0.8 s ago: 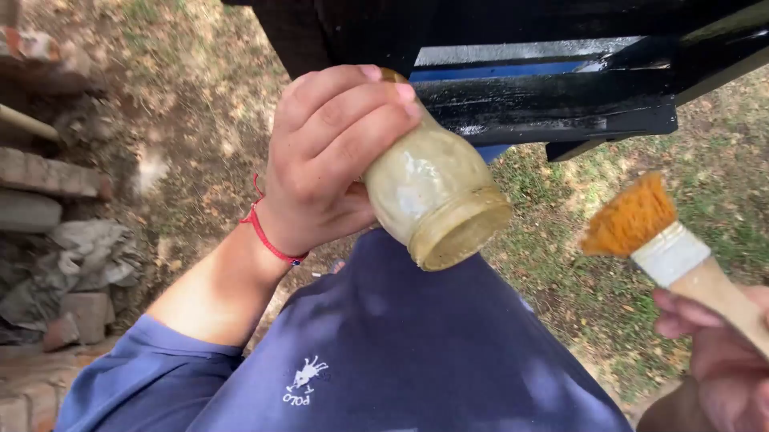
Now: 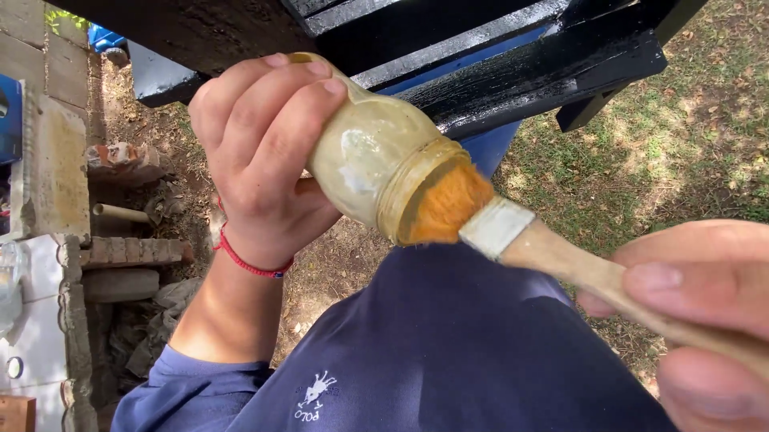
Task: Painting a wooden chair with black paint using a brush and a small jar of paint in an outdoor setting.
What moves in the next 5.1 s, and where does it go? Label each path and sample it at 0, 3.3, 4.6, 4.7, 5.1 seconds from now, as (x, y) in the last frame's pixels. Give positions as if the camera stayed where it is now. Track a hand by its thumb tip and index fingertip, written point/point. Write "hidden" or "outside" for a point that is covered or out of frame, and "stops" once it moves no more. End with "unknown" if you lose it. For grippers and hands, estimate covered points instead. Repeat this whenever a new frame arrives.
small glass jar of amber varnish: (370, 156) (363, 157) (329, 231) (332, 235) (336, 240)
wooden-handled paintbrush: (547, 250) (490, 199) (402, 138) (428, 119) (678, 22)
left hand: (344, 135)/(336, 90) (354, 151)/(338, 114) (346, 234)/(327, 212) (347, 240)/(329, 215) (347, 249)/(327, 215)
right hand: (713, 376)/(665, 277) (571, 220)/(524, 206) (416, 124)/(414, 128) (447, 104)/(438, 109) outside/(699, 6)

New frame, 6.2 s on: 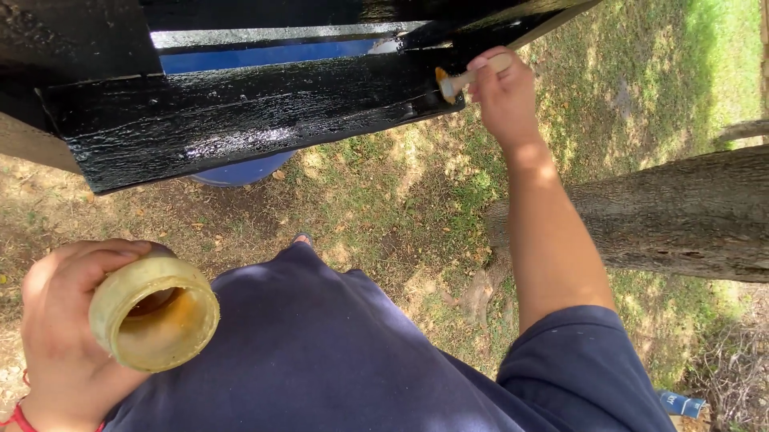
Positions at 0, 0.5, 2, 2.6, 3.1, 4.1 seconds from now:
small glass jar of amber varnish: (149, 306) (140, 319) (163, 324) (115, 353) (67, 367) outside
wooden-handled paintbrush: (470, 77) (469, 73) (399, 125) (276, 164) (390, 108) (182, 143)
left hand: (190, 307)/(149, 266) (182, 314)/(142, 286) (205, 329)/(166, 291) (158, 361)/(114, 319) (113, 372)/(45, 327) outside
right hand: (478, 61)/(469, 70) (478, 56)/(466, 68) (428, 118)/(407, 120) (305, 174)/(285, 161) (392, 97)/(375, 113) (194, 134)/(183, 142)

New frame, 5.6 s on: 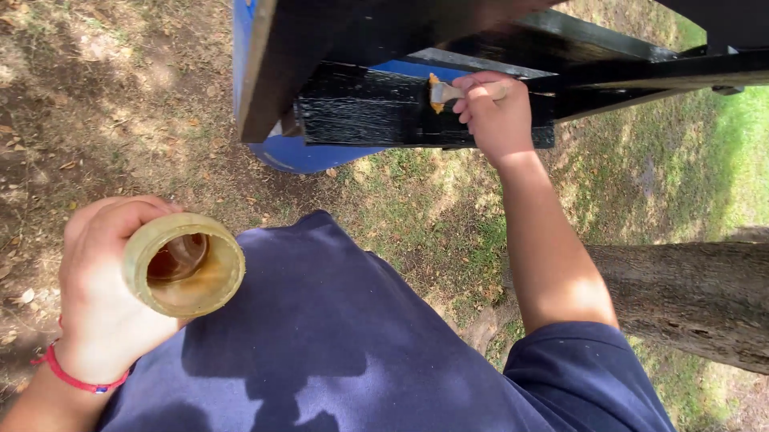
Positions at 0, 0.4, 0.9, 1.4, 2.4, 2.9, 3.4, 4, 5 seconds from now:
small glass jar of amber varnish: (183, 262) (79, 276) (46, 263) (75, 252) (90, 233) (110, 222) (108, 221) (156, 216) (235, 185)
wooden-handled paintbrush: (461, 92) (337, 107) (373, 193) (330, 193) (354, 166) (300, 182) (297, 181) (421, 176) (448, 167)
left hand: (215, 260)/(172, 229) (130, 276)/(62, 236) (107, 263)/(36, 220) (133, 277)/(82, 204) (138, 288)/(95, 177) (153, 281)/(117, 168) (155, 275)/(121, 162) (192, 266)/(167, 156) (260, 228)/(251, 137)
right hand: (471, 89)/(453, 87) (344, 97)/(330, 100) (383, 209)/(372, 201) (332, 225)/(333, 194) (357, 190)/(352, 176) (310, 201)/(295, 202) (308, 192)/(296, 207) (414, 191)/(403, 186) (440, 190)/(428, 195)

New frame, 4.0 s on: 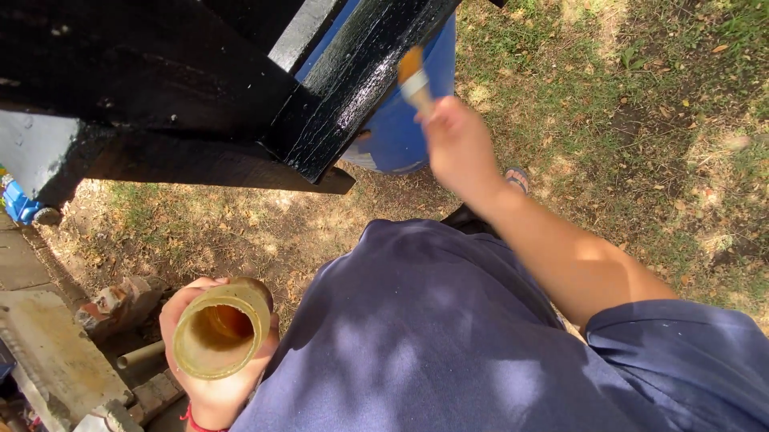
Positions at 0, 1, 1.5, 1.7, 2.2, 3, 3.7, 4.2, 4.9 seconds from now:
small glass jar of amber varnish: (225, 325) (237, 277) (236, 282) (251, 273) (276, 242) (282, 281) (326, 255) (358, 229) (378, 214)
wooden-handled paintbrush: (422, 97) (453, 50) (420, 91) (494, 0) (436, 56) (329, 134) outside outside outside
left hand: (276, 335)/(203, 290) (290, 284)/(219, 243) (289, 290)/(218, 249) (302, 280)/(229, 238) (331, 244)/(277, 217) (335, 285)/(263, 248) (379, 253)/(305, 222) (411, 232)/(333, 194) (427, 219)/(355, 176)
right hand: (428, 117)/(416, 124) (468, 79)/(464, 96) (443, 101)/(446, 119) (513, 16)/(502, 39) (468, 62)/(473, 74) (328, 114)/(329, 123) outside outside outside

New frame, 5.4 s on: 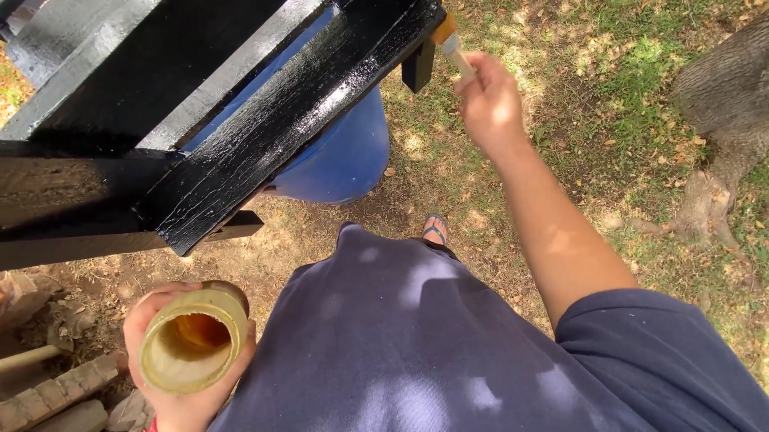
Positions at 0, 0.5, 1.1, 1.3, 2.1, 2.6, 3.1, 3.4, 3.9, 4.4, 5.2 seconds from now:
small glass jar of amber varnish: (196, 335) (181, 345) (174, 344) (175, 347) (184, 352) (154, 383) (130, 393) (111, 405) (100, 417) (101, 415) (190, 347)
wooden-handled paintbrush: (458, 56) (459, 79) (421, 89) (371, 129) (347, 148) (331, 164) (294, 188) (314, 179) (234, 242) (255, 232) (396, 102)
left hand: (253, 335)/(180, 297) (238, 340)/(162, 308) (233, 339)/(154, 307) (234, 341)/(155, 310) (240, 348)/(162, 314) (215, 379)/(144, 346) (188, 393)/(122, 358) (169, 408)/(106, 373) (155, 417)/(103, 383) (157, 404)/(99, 381) (244, 352)/(174, 308)
right hand: (464, 83)/(458, 60) (460, 106)/(457, 71) (423, 109)/(419, 90) (393, 138)/(382, 123) (365, 158)/(354, 151) (348, 177)/(340, 168) (307, 205)/(309, 209) (318, 200)/(312, 200) (255, 254)/(242, 243) (277, 241)/(270, 226) (405, 118)/(400, 104)

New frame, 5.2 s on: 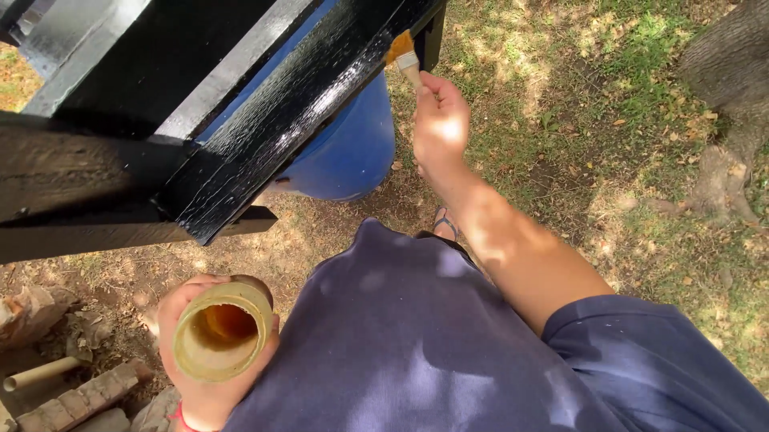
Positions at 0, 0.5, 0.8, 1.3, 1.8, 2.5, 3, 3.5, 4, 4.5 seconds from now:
small glass jar of amber varnish: (225, 325) (310, 243) (354, 221) (352, 219) (346, 221) (286, 248) (190, 284) (180, 291) (167, 294) (196, 288)
wooden-handled paintbrush: (412, 74) outside outside outside outside outside outside outside outside outside
left hand: (277, 330)/(206, 286) (356, 250)/(292, 204) (398, 223)/(331, 184) (399, 214)/(334, 189) (389, 218)/(328, 193) (316, 237)/(291, 227) (217, 282)/(191, 259) (205, 295)/(169, 261) (185, 297)/(158, 265) (216, 291)/(192, 256)
right hand: (423, 90)/(416, 77) (510, 6)/outside outside outside outside outside outside outside outside outside

